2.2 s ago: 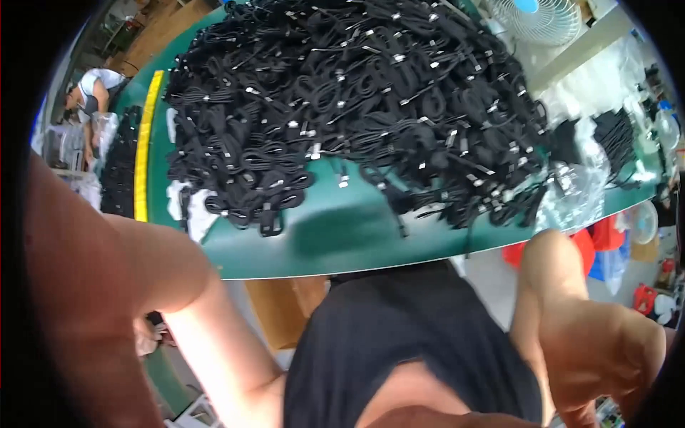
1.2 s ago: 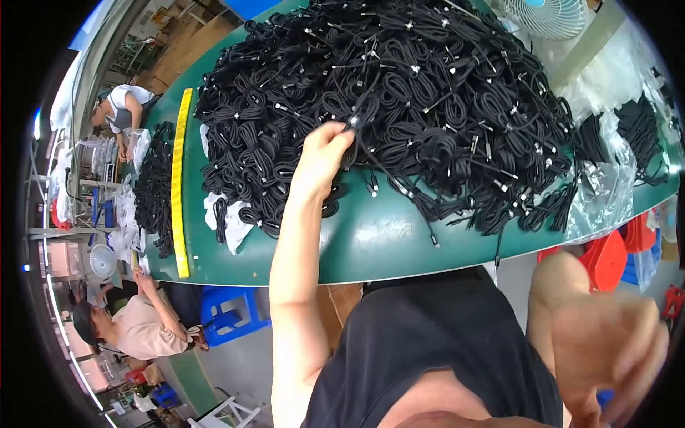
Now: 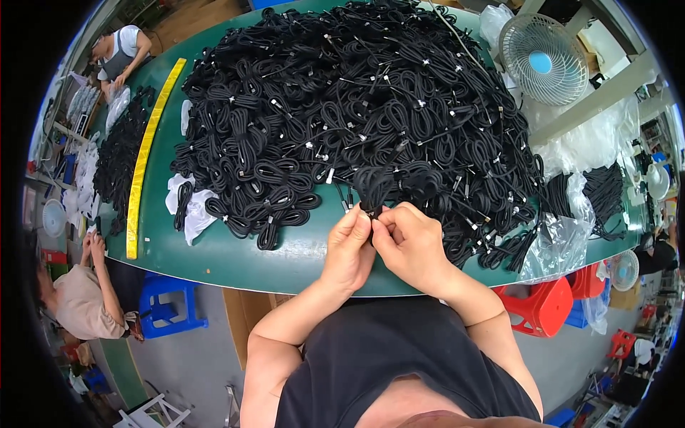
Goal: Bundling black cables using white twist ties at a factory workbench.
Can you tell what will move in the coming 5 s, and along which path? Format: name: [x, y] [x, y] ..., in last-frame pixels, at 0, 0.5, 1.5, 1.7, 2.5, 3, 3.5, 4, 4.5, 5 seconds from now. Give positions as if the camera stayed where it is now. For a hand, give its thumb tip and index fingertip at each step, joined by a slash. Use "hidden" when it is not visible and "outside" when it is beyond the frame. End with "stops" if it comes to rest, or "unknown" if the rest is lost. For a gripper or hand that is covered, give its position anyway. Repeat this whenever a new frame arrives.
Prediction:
coiled black cable: [371, 203] [377, 216] [328, 220] [331, 228] [347, 229] [350, 230] [346, 229] [345, 236] [236, 157] hidden
left hand: [362, 213]/[376, 202] [371, 239]/[386, 216] [338, 231]/[336, 208] [344, 240]/[344, 217] [355, 245]/[354, 222] [300, 212]/[328, 207] [299, 207]/[327, 206] [308, 231]/[327, 218] [223, 183]/[241, 164] [354, 201]/[354, 169]
right hand: [377, 227]/[382, 223] [400, 196]/[404, 182] [395, 237]/[395, 228] [388, 240]/[390, 233] [376, 245]/[379, 221] [369, 243]/[369, 206] [365, 239]/[371, 206] [370, 230]/[365, 220] [389, 182]/[388, 159] [371, 197]/[366, 181]

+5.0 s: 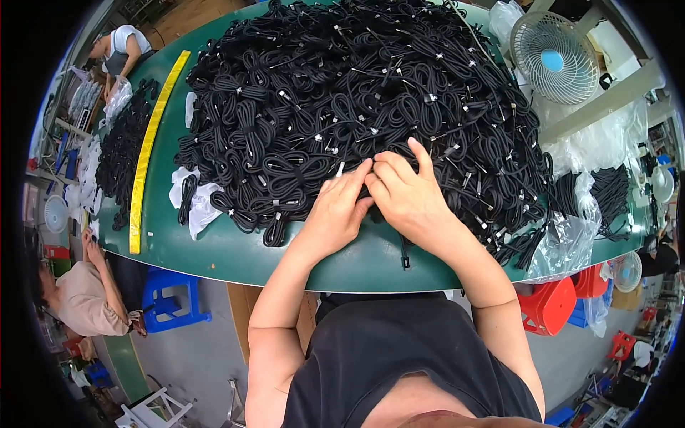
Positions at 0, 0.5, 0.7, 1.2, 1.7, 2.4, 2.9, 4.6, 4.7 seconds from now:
coiled black cable: [369, 184] [345, 182] [348, 183] [359, 186] [374, 192] [363, 210] [382, 232] [383, 219] [385, 224]
left hand: [366, 196]/[365, 163] [329, 201]/[348, 171] [346, 207]/[355, 176] [362, 210]/[368, 179] [367, 212]/[379, 194] [360, 229]/[362, 200] [373, 246]/[380, 228] [376, 244]/[386, 228] [375, 245]/[386, 230]
right hand: [383, 192]/[378, 175] [377, 219]/[382, 207] [383, 217]/[387, 213] [382, 223]/[386, 220] [380, 221]/[386, 218] [408, 208]/[409, 195] [419, 228]/[417, 219] [404, 218]/[393, 191] [403, 218]/[391, 192]

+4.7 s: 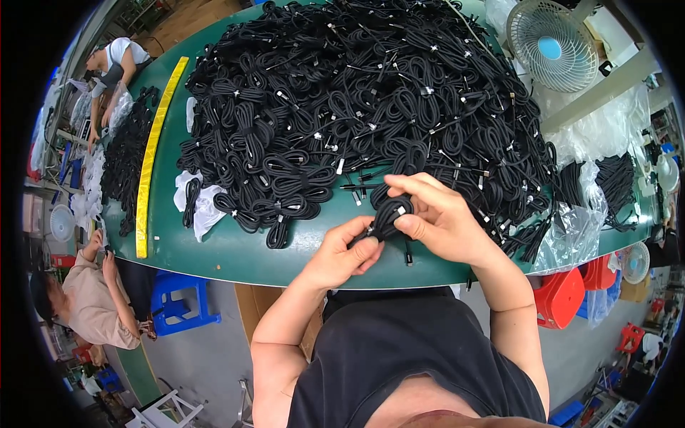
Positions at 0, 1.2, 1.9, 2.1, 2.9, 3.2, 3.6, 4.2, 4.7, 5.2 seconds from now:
coiled black cable: [384, 219] [375, 201] [380, 212] [372, 229] [373, 240] [370, 226] [357, 198] [360, 202] [373, 216] [381, 212]
left hand: [375, 241]/[386, 226] [368, 204]/[379, 178] [383, 221]/[389, 201] [378, 221]/[396, 221] [380, 222]/[394, 234] [361, 207]/[389, 203] [354, 199]/[356, 168] [362, 219]/[370, 188] [380, 230]/[372, 206] [387, 233]/[385, 212]
right hand: [401, 213]/[388, 187] [399, 188]/[396, 157] [417, 221]/[412, 204] [413, 223]/[410, 206] [405, 238]/[400, 220] [408, 221]/[399, 203] [391, 238]/[398, 223] [400, 241]/[397, 231] [398, 233]/[388, 208] [411, 190]/[415, 189]

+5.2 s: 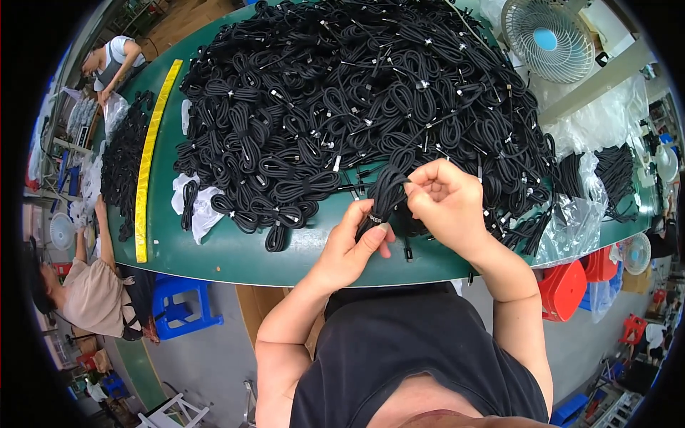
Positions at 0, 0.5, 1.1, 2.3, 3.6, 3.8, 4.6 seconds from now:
coiled black cable: [380, 209] [390, 223] [270, 155] hidden hidden hidden hidden
coiled black cable: [397, 166] [397, 166] [397, 166] [355, 186] [357, 195] [375, 215] [360, 194]
left hand: [386, 229]/[384, 209] [380, 240]/[403, 229] [280, 170]/[258, 152] [347, 196]/[356, 165] [352, 203]/[360, 178] [362, 219]/[380, 194] [337, 212]/[334, 190]
right hand: [409, 185]/[413, 184] [398, 189]/[385, 155] [404, 206]/[405, 189] [392, 217]/[393, 205] [390, 206]/[396, 172] [390, 193]/[389, 160] [415, 181]/[422, 146]

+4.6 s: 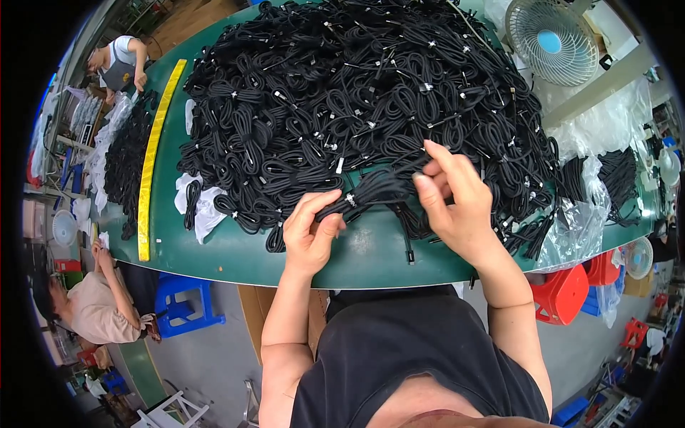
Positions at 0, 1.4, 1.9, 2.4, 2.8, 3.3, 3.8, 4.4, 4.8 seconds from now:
coiled black cable: [362, 197] [349, 196] [352, 203] [364, 242] [377, 278] [232, 163] [221, 247] stops
coiled black cable: hidden hidden hidden [397, 201] [397, 201] [397, 201] [419, 173] [404, 131] [367, 109]
left hand: [340, 214]/[336, 192] [351, 197]/[338, 171] [360, 206]/[351, 181] [351, 261]/[358, 219] [363, 295]/[370, 271] [216, 217]/[239, 185] [390, 213]/[380, 177] [388, 143]/[413, 125] [375, 126]/[389, 86]
right hand: [418, 184]/[425, 149] [402, 218]/[398, 206] [383, 235]/[376, 213] [393, 266]/[394, 230] [408, 288]/[402, 264] [430, 245]/[441, 226] [454, 166]/[463, 149] [438, 155]/[459, 114] [399, 196]/[416, 167]

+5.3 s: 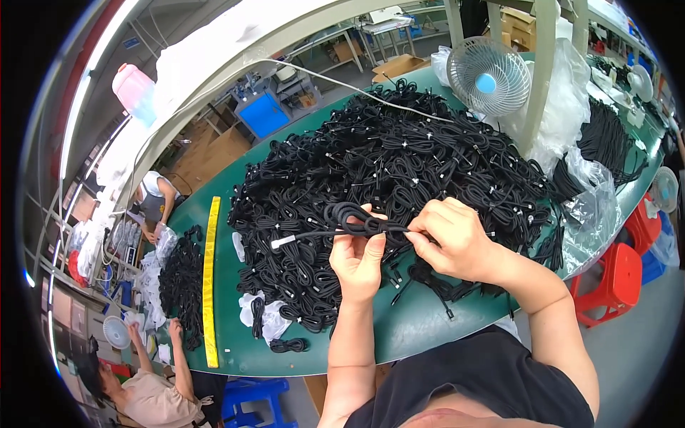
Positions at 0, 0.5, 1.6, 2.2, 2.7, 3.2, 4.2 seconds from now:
coiled black cable: [364, 223] [379, 215] [410, 229] [379, 216] [359, 219] [367, 225] [383, 222]
left hand: [384, 236]/[367, 207] [393, 233]/[387, 207] [424, 246]/[413, 209] [379, 223]/[389, 200] [374, 224]/[372, 205] [386, 231]/[378, 209] [402, 233]/[405, 213]
right hand: [414, 238]/[418, 233] [411, 238]/[415, 229] [438, 208]/[429, 177] [410, 240]/[410, 216] [418, 242]/[422, 233] [420, 243]/[425, 234] [423, 244]/[426, 240]

